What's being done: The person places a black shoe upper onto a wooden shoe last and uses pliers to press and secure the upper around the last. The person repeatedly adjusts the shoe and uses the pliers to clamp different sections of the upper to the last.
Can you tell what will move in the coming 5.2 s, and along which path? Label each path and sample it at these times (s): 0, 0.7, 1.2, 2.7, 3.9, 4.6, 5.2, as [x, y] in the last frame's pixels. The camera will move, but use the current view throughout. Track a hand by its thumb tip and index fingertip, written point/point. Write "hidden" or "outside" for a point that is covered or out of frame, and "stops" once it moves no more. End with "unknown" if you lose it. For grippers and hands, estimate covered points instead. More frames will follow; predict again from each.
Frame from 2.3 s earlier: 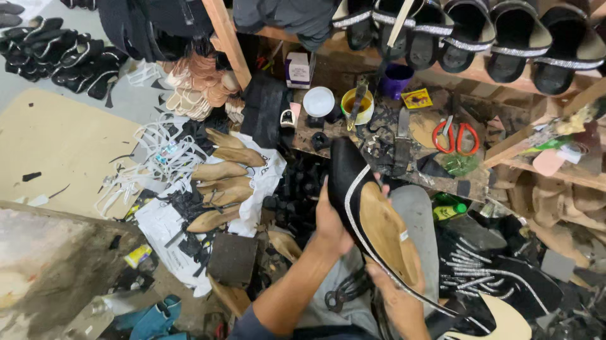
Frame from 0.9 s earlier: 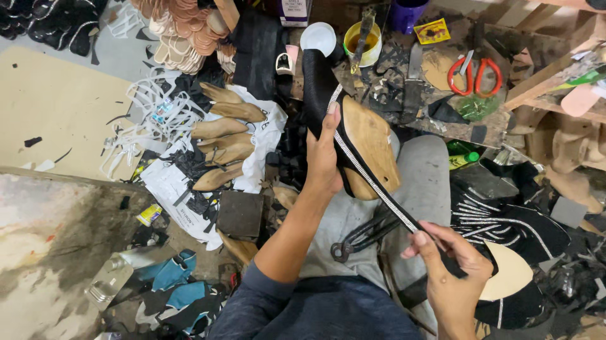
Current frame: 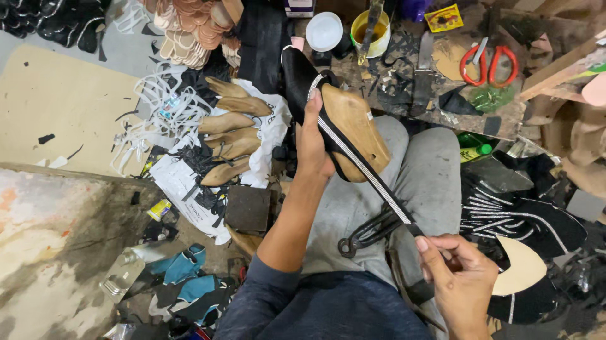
wooden last with black rhinestone shoe upper: [339, 118] [340, 133] [401, 153] [425, 130] [438, 148] [447, 143] [444, 141]
black metal pliers: [369, 234] [369, 234] [369, 234] [569, 151] [496, 192] [490, 165] [485, 156]
left hand: [315, 97]/[330, 93] [311, 100]/[336, 103] [340, 123]/[383, 105] [487, 132]/[493, 104] [464, 143]/[484, 115] [461, 155]/[482, 111] [461, 134]/[473, 112]
right hand: [421, 242]/[423, 240] [443, 235]/[446, 235] [416, 208]/[420, 175] [507, 153]/[528, 163] [487, 201]/[475, 198] [486, 190]/[487, 175] [489, 184]/[495, 171]

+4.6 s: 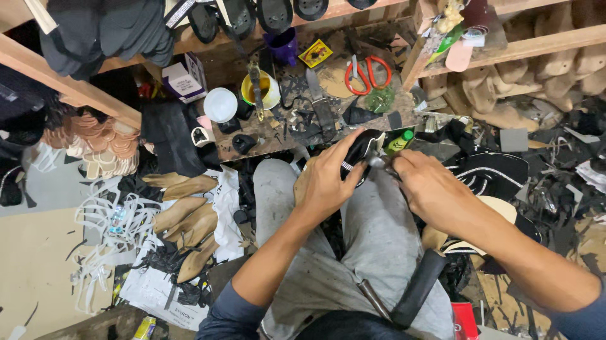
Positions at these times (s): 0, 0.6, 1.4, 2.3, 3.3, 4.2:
wooden last with black rhinestone shoe upper: [348, 162] [346, 162] [352, 166] [349, 175] [342, 202] [355, 217]
black metal pliers: [388, 167] [380, 161] [382, 161] [391, 163] [352, 287] [352, 287]
cobbler's hammer with black handle: [417, 289] [417, 289] [417, 289] [417, 289] [413, 310] [366, 159]
left hand: [365, 166]/[360, 127] [354, 151]/[356, 128] [360, 145]/[364, 130] [366, 146]/[371, 133] [335, 147]/[352, 137] [346, 165]/[360, 161]
right hand: [402, 185]/[396, 172] [401, 178]/[399, 167] [392, 179]/[399, 164] [387, 177]/[398, 168] [419, 312]/[404, 272] [354, 180]/[348, 166]

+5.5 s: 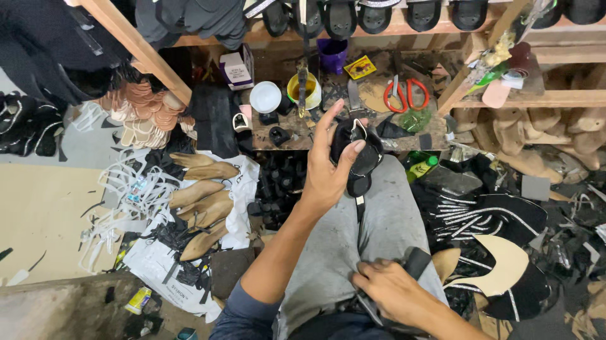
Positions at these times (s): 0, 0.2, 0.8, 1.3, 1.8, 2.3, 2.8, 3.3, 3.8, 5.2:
wooden last with black rhinestone shoe upper: [358, 156] [349, 156] [357, 160] [374, 177] [368, 171] [367, 172] [364, 173] [362, 176] [361, 177] [351, 183]
black metal pliers: [352, 304] [377, 285] [406, 202] [431, 189] [396, 156] [387, 157] [379, 160] [379, 167] [378, 172] [378, 197]
left hand: [360, 143]/[344, 105] [336, 132]/[332, 108] [371, 161]/[364, 129] [381, 180]/[379, 148] [356, 151]/[369, 129] [349, 153]/[365, 132] [349, 154]/[356, 112] [353, 160]/[359, 112] [348, 165]/[355, 117] [345, 173]/[358, 137]
right hand: [376, 296]/[358, 276] [380, 278]/[377, 262] [391, 209]/[398, 207] [411, 205]/[416, 203] [396, 186]/[404, 180] [399, 181]/[405, 163] [405, 179]/[399, 166] [403, 188]/[399, 175] [401, 197]/[396, 179] [373, 208]/[374, 204]

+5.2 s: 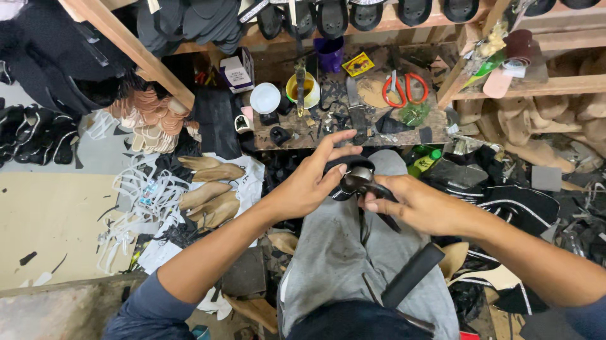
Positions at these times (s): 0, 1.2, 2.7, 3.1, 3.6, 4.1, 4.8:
wooden last with black rhinestone shoe upper: [347, 179] [342, 170] [365, 195] stops
black metal pliers: [375, 192] [344, 294] [343, 283] stops
cobbler's hammer with black handle: [411, 278] [411, 278] [408, 173] [393, 155] [381, 179] [388, 195] [377, 159]
left hand: [341, 170]/[352, 134] [341, 161]/[342, 124] [345, 124]/[383, 144] [345, 123]/[385, 145] [343, 123]/[384, 146] [346, 124]/[386, 146] [349, 122]/[388, 145]
right hand: [371, 204]/[372, 199] [368, 292]/[358, 267] [397, 172]/[405, 169] [390, 166]/[395, 171] [386, 181]/[392, 174] [395, 201]/[402, 198] [393, 170]/[398, 173]

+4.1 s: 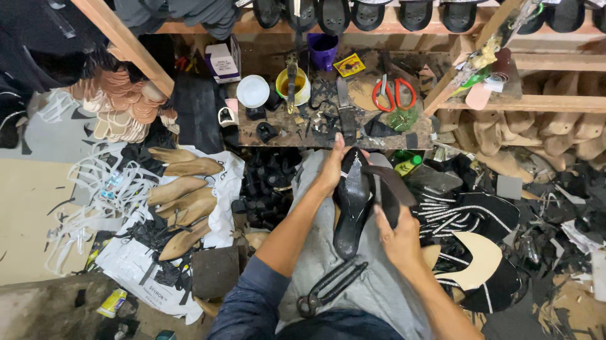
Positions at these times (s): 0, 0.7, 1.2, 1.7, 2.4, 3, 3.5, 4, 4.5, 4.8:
wooden last with black rhinestone shoe upper: [352, 201] [352, 201] [353, 204] [342, 187] [365, 168] [338, 122] [332, 124] [336, 139] [366, 220] [359, 220]
cobbler's hammer with black handle: [390, 200] [391, 162] [375, 177] [410, 307] stops
left hand: [340, 125]/[376, 150] [342, 123]/[378, 149] [339, 123]/[355, 125] [322, 150]/[348, 146] [315, 112]/[385, 113] [288, 98]/[308, 82] [282, 88]/[313, 84] [293, 100]/[325, 97] [354, 174]/[383, 181] [338, 188]/[362, 190]
right hand: [383, 205]/[390, 202] [383, 174]/[387, 177] [373, 185]/[381, 179] [410, 248]/[411, 239] [351, 236]/[391, 204] [382, 221]/[387, 214] [415, 234]/[417, 230] [427, 210]/[427, 208] [388, 224]/[391, 220] [372, 221]/[378, 220]

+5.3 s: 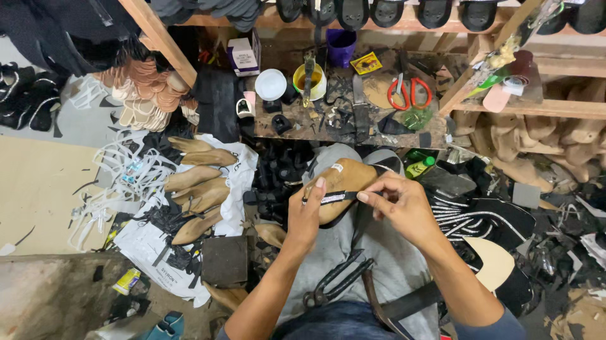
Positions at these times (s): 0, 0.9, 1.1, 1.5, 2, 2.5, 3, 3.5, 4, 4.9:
wooden last with black rhinestone shoe upper: [347, 184] [348, 188] [354, 188] [367, 195] [395, 187] [408, 194] [402, 199] [361, 207] [321, 198] [317, 200]
left hand: [321, 183]/[331, 179] [325, 192]/[331, 184] [345, 202]/[344, 180] [374, 246]/[379, 179] [403, 209]/[422, 158] [419, 215]/[433, 172] [414, 222]/[425, 178] [373, 229]/[363, 185] [323, 237]/[301, 185] [291, 209]/[286, 186]
right hand: [361, 197]/[366, 198] [358, 204]/[363, 201] [355, 218]/[360, 201] [384, 216]/[390, 208] [453, 214]/[458, 209] [493, 239]/[514, 242] [496, 233]/[513, 234] [399, 214]/[405, 219] [320, 207]/[328, 209] [332, 226]/[328, 227]

